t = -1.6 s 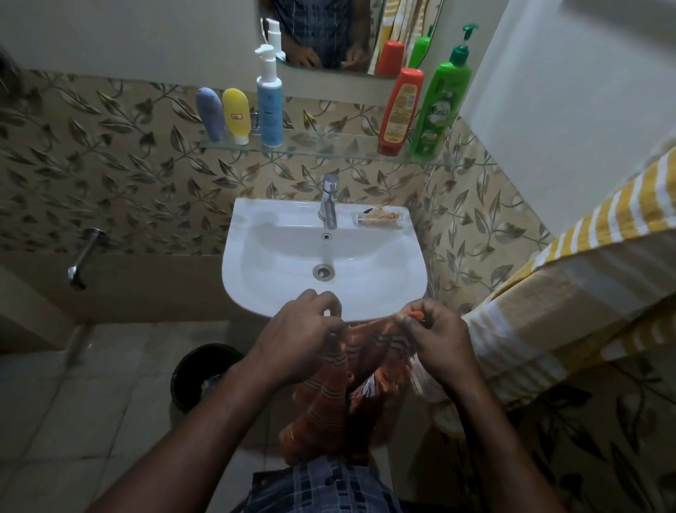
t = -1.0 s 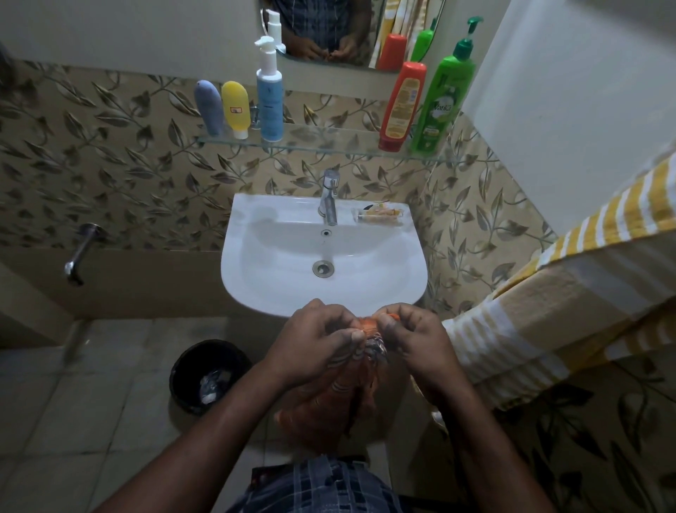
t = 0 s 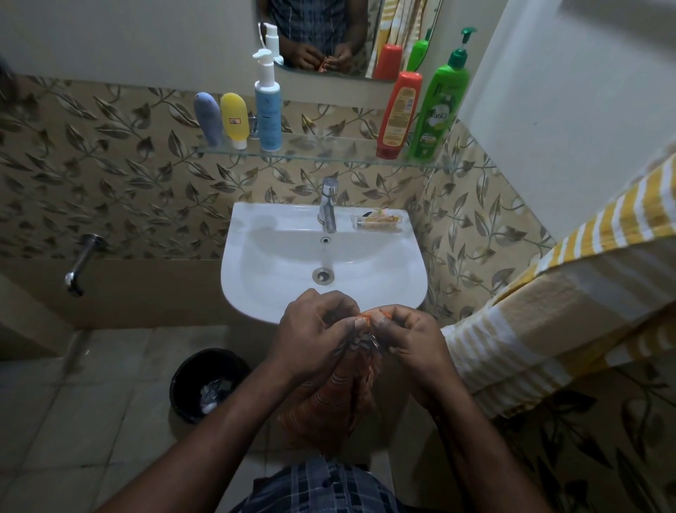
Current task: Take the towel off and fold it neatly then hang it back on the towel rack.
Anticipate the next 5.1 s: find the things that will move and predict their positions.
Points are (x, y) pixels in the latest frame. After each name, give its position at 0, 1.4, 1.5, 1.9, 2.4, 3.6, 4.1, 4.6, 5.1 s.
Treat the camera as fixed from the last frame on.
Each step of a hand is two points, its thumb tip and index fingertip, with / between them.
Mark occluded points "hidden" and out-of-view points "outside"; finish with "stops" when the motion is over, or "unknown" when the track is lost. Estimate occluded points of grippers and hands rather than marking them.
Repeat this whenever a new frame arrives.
orange striped towel: (336, 397) (349, 379) (361, 358) (381, 338) (366, 339) (333, 317) (331, 322) (341, 309) (328, 311)
left hand: (360, 318)/(358, 317) (370, 333)/(363, 318) (349, 341)/(352, 324) (294, 340)/(285, 342) (272, 324)/(266, 320) (249, 245)/(249, 254) (244, 234)/(241, 244) (246, 229)/(244, 238) (236, 230)/(235, 242)
right hand: (374, 315)/(365, 318) (392, 290)/(391, 285) (411, 274)/(408, 270) (450, 258)/(452, 252) (451, 255)/(451, 249) (448, 247)/(445, 246) (447, 251)/(445, 248) (461, 244)/(458, 242) (447, 240)/(441, 238)

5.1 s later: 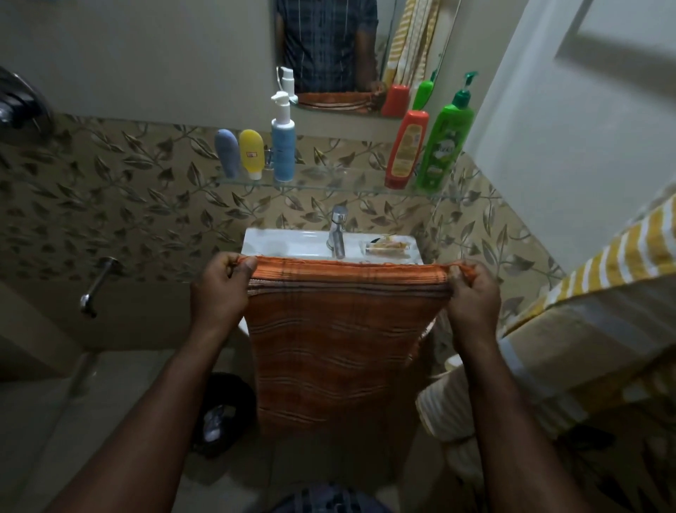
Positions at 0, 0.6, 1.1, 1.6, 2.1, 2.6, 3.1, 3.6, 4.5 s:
orange striped towel: (338, 338) (339, 348) (354, 375) (344, 400) (337, 398) (339, 401) (340, 404) (338, 403) (337, 372)
left hand: (250, 258)/(249, 270) (264, 261)/(260, 279) (350, 287)/(346, 293) (356, 307)/(356, 305) (348, 305)/(354, 305) (351, 308)/(353, 311) (348, 310)/(353, 310) (356, 306)/(351, 305) (326, 311)/(328, 312)
right hand: (455, 269)/(449, 267) (448, 275)/(445, 278) (385, 290)/(387, 295) (366, 306)/(367, 307) (362, 308)/(359, 308) (361, 310)/(358, 313) (359, 312)/(357, 320) (362, 322)/(347, 319) (394, 299)/(395, 308)

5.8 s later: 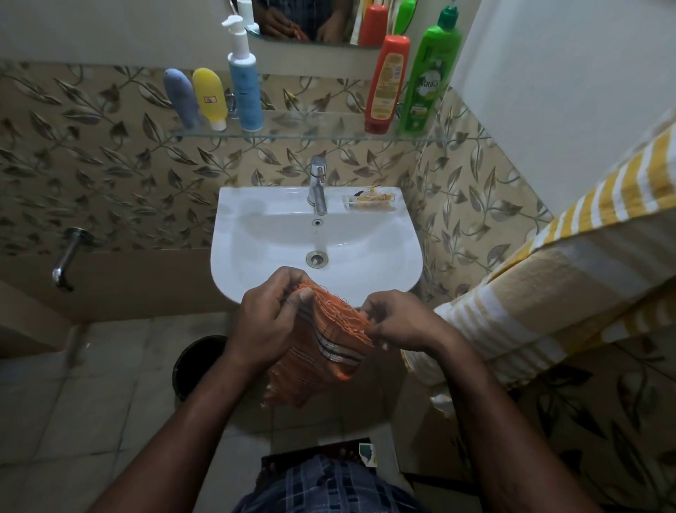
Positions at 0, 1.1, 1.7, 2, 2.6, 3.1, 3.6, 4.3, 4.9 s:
orange striped towel: (317, 347) (303, 340) (308, 335) (306, 335) (320, 312) (344, 281) (333, 294) (353, 293) (349, 311)
left hand: (305, 286)/(308, 289) (293, 269)/(295, 270) (299, 269)/(301, 268) (274, 262)/(278, 263) (257, 211)/(264, 202) (304, 215)/(314, 197) (308, 262)/(320, 253) (334, 243)/(336, 225) (308, 281)/(307, 280)
right hand: (369, 332)/(366, 326) (360, 330)/(353, 306) (368, 317)/(366, 312) (352, 314)/(364, 307) (356, 251)/(378, 245) (417, 185)/(443, 152) (379, 214)/(365, 221) (398, 238)/(380, 223) (420, 236)/(374, 234)

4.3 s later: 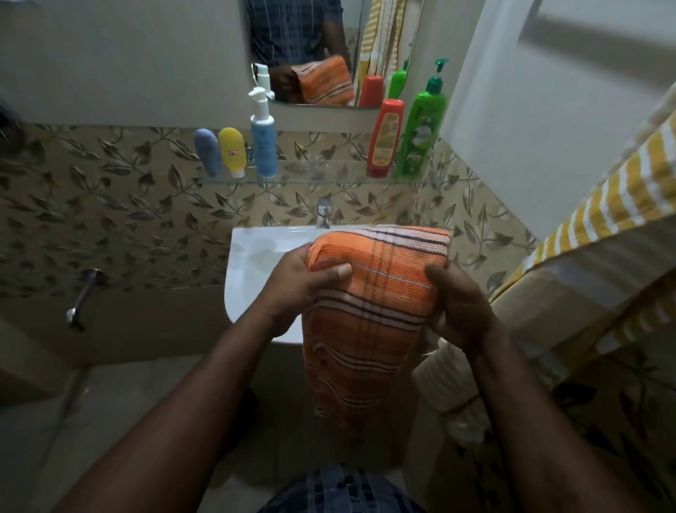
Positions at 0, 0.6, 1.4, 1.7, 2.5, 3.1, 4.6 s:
orange striped towel: (368, 315) (364, 333) (379, 328) (368, 322) (383, 341) (369, 330) (389, 219)
left hand: (349, 270)/(350, 255) (326, 305)/(323, 306) (361, 336)/(366, 311) (337, 312)/(333, 303) (369, 303)/(351, 254) (372, 301)/(368, 267) (384, 174)/(403, 145)
right hand: (406, 263)/(388, 252) (425, 262)/(383, 263) (441, 261)/(398, 264) (440, 268)/(405, 264) (424, 264)/(386, 258) (400, 301)/(401, 280) (461, 168)/(445, 164)

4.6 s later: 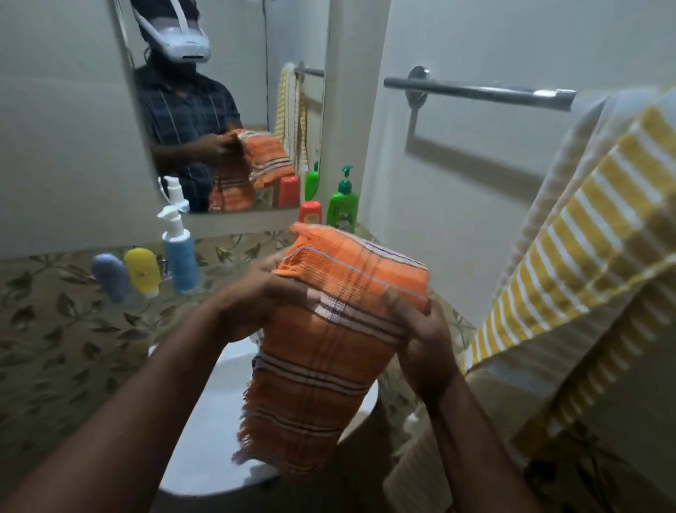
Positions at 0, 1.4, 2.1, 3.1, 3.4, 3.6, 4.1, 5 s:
orange striped towel: (330, 344) (376, 173) (387, 181) (386, 183) (390, 183) (384, 183) (410, 190) (409, 188)
left hand: (316, 299)/(330, 267) (425, 72)/(409, 77) (396, 121)/(399, 129) (398, 99)/(386, 76) (387, 134)/(386, 114) (386, 164)/(393, 140) (351, 214)/(343, 211) (348, 259)/(356, 254)
right hand: (388, 286)/(372, 277) (456, 65)/(492, 59) (420, 75)/(430, 62) (454, 61)/(484, 70) (435, 63)/(476, 86) (438, 61)/(463, 52) (387, 227)/(407, 238) (391, 222)/(413, 228)

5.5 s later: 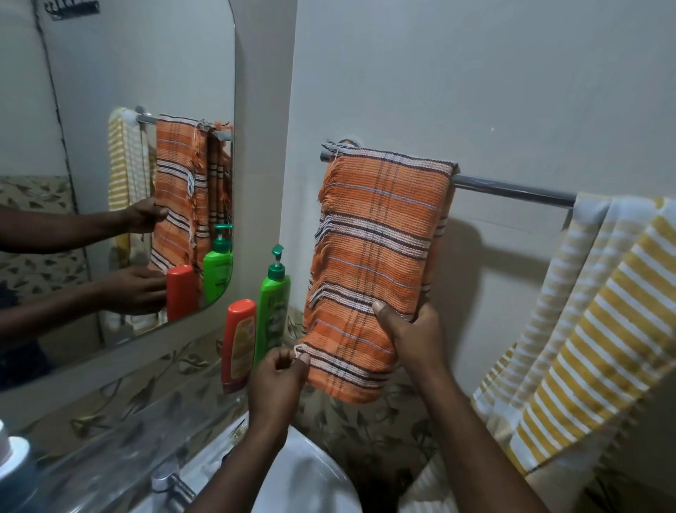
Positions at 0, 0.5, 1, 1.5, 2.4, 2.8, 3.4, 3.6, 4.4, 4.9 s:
orange striped towel: (376, 264) (373, 266) (373, 271) (370, 270) (367, 278) (359, 278) (381, 277) (382, 269) (384, 258) (383, 257)
left hand: (304, 356)/(305, 363) (326, 326)/(323, 327) (319, 323)/(320, 320) (310, 321)/(305, 313) (344, 236)/(345, 229) (336, 226)/(346, 225) (365, 270)/(367, 260) (360, 256)/(345, 236) (354, 296)/(352, 294) (345, 286)/(344, 292)
right hand: (373, 305)/(387, 303) (372, 308)/(388, 301) (386, 297)/(401, 304) (366, 340)/(382, 336) (395, 249)/(400, 250) (428, 263)/(433, 245) (416, 284)/(412, 302) (417, 294)/(415, 294) (387, 311)/(392, 308) (386, 330)/(412, 349)

